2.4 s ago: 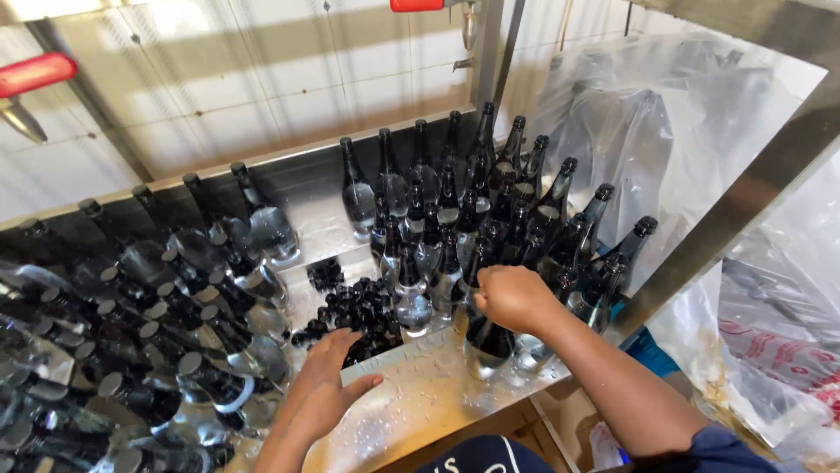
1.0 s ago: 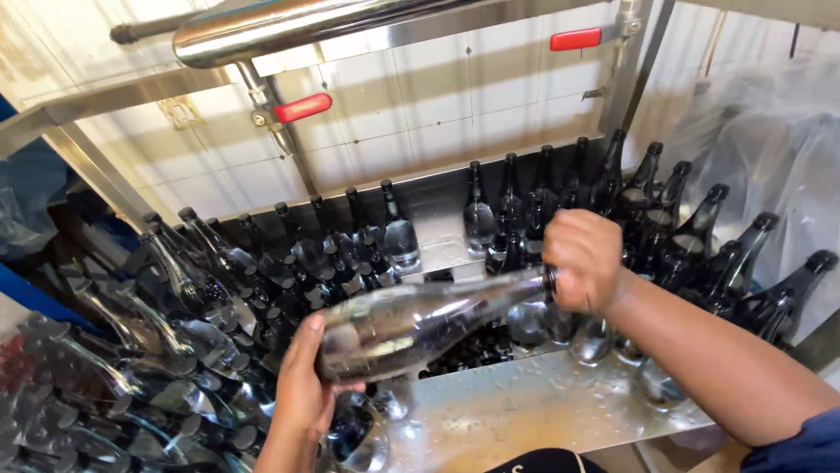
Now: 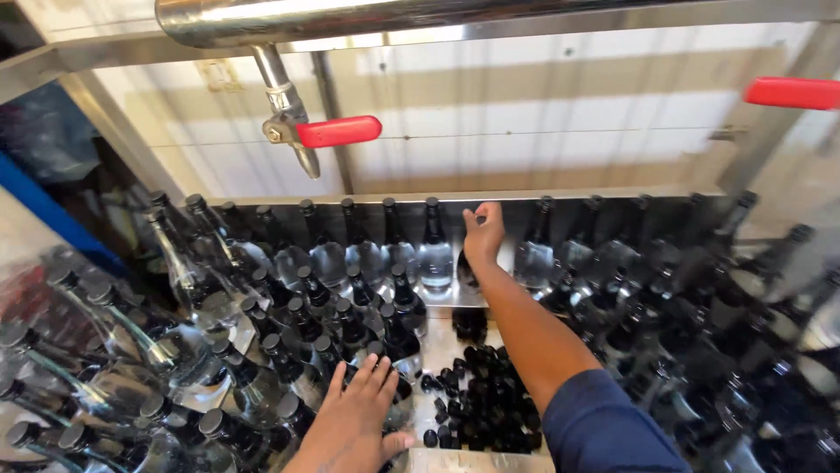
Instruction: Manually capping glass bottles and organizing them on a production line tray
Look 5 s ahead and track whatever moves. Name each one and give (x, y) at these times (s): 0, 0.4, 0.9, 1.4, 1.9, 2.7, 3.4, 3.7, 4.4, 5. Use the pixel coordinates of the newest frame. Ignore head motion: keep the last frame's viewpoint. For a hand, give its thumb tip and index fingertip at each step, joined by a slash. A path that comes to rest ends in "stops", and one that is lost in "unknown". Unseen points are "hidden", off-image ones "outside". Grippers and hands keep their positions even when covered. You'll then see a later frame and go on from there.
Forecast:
glass bottle: hidden hidden hidden (573, 415) outside outside outside outside (445, 334) (443, 312)
left hand: (420, 437)/(398, 372) (414, 454)/(396, 388) (408, 457)/(390, 388) (446, 467)/(425, 384) (456, 429)/(435, 370) (381, 378)/(367, 328) outside outside (425, 396)/(399, 347) (423, 410)/(406, 359)
right hand: (469, 209)/(477, 213) (455, 323)/(452, 326) (457, 379)/(458, 382) (568, 331)/(584, 325) (573, 374)/(569, 365) (554, 388)/(539, 405) (517, 372)/(517, 396) (549, 376)/(536, 386) (441, 275)/(447, 271) (435, 343)/(465, 307)

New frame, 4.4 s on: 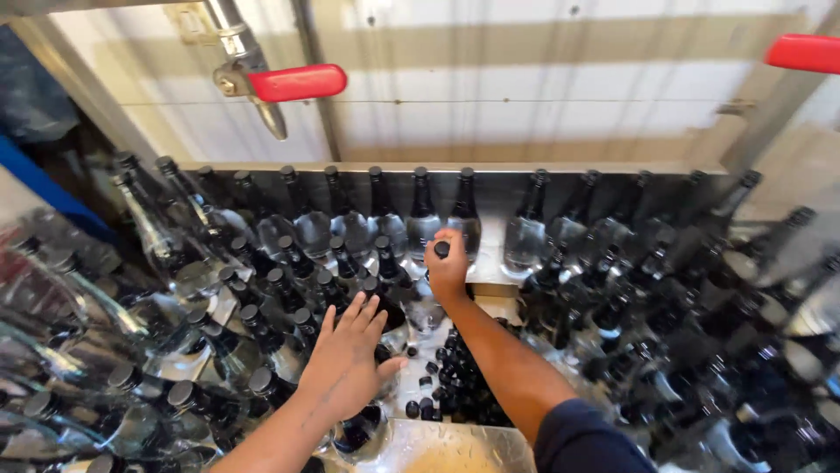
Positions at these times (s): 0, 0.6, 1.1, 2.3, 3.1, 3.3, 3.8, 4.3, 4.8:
glass bottle: (428, 297) (431, 280) (425, 274) stops
glass bottle: hidden hidden hidden (551, 324) (479, 315) (438, 313) (414, 324) (407, 331) (474, 350)
left hand: (408, 359)/(384, 311) (405, 373)/(390, 323) (404, 372)/(393, 325) (478, 369)/(465, 310) (374, 299)/(388, 290) (381, 311)/(378, 272) (315, 326)/(321, 293) (347, 380)/(321, 314) (387, 417)/(417, 349)
right hand: (431, 241)/(436, 237) (423, 309)/(455, 275) (429, 381)/(427, 354) (569, 264)/(574, 276) (667, 295)/(659, 277) (574, 305)/(537, 304) (606, 306)/(582, 283) (562, 317)/(547, 314) (585, 269)/(590, 269)

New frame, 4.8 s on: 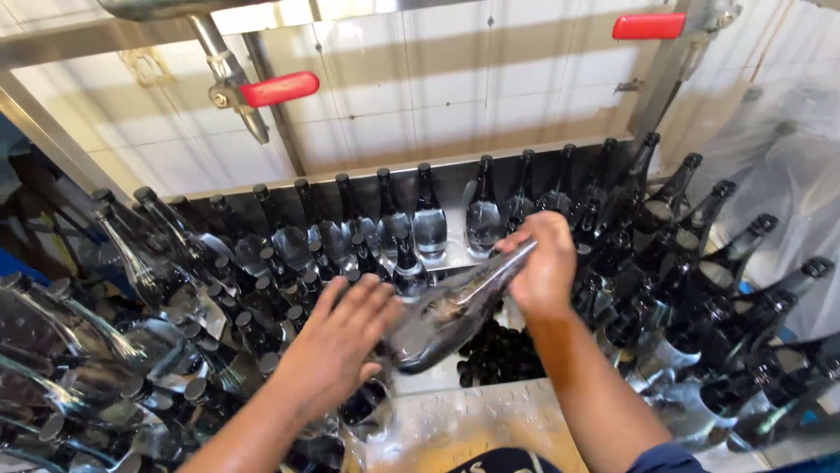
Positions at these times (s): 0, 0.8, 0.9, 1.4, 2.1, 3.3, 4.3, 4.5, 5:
glass bottle: (453, 313) (410, 306) stops
glass bottle: hidden hidden hidden hidden (503, 264) (505, 392) (465, 356) (421, 351) (414, 350)
left hand: (386, 371)/(402, 302) (431, 365)/(409, 354) (428, 353)/(402, 350) (467, 358)/(438, 349) (467, 360)/(470, 357) (432, 373)/(461, 374) (457, 412)/(418, 389) (480, 407)/(478, 387) (461, 387)/(440, 361)
right hand: (529, 222)/(533, 221) (415, 316)/(412, 315) (416, 321)/(407, 312) (454, 317)/(452, 315) (504, 219)/(510, 217) (596, 387)/(611, 361) (509, 283)/(503, 273) (408, 316)/(420, 327) (454, 357)/(445, 344)

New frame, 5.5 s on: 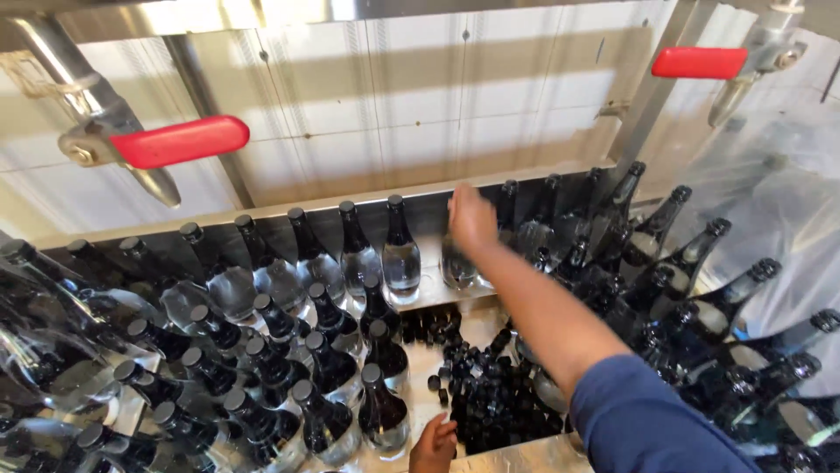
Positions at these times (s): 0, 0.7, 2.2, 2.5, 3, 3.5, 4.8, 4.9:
glass bottle: (458, 259) (469, 318) (507, 325) (460, 281) (443, 253) stops
left hand: (455, 428)/(445, 412) (418, 389)/(446, 390) (468, 373)/(429, 337) (463, 317)/(419, 304) (457, 327)/(443, 314) (499, 303)/(494, 293) (458, 393)/(416, 388) (460, 376)/(415, 368)
right hand: (451, 200)/(459, 201) (462, 267)/(471, 255) (611, 227)/(612, 244) (463, 232)/(475, 215) (441, 227)/(459, 198) (539, 336)/(526, 297) (628, 370)/(634, 382) (626, 373)/(635, 384)

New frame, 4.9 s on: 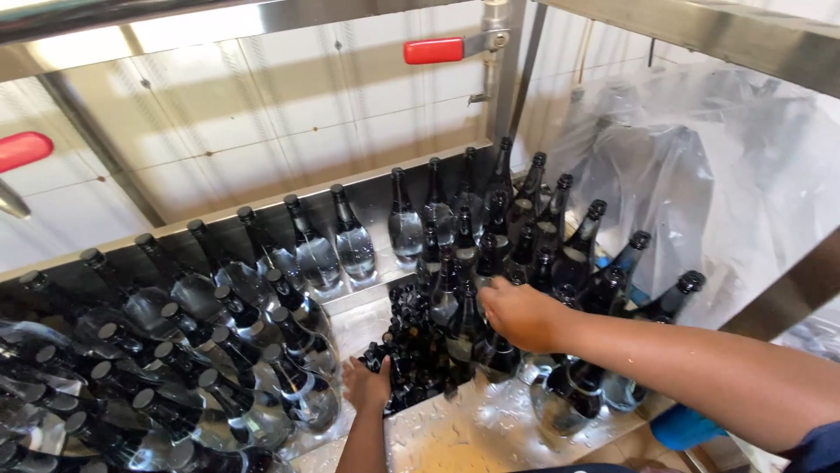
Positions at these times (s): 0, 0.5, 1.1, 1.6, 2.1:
glass bottle: (496, 349) (488, 340) (398, 312) (411, 336) (407, 336)
left hand: (388, 353)/(348, 355) (396, 342)/(403, 336) (342, 333)/(361, 327) (360, 344)/(394, 344) (350, 349)/(382, 350)
right hand: (485, 310)/(495, 318) (478, 317)/(459, 298) (455, 250)/(457, 224) (471, 301)/(449, 273) (462, 256)/(477, 266)

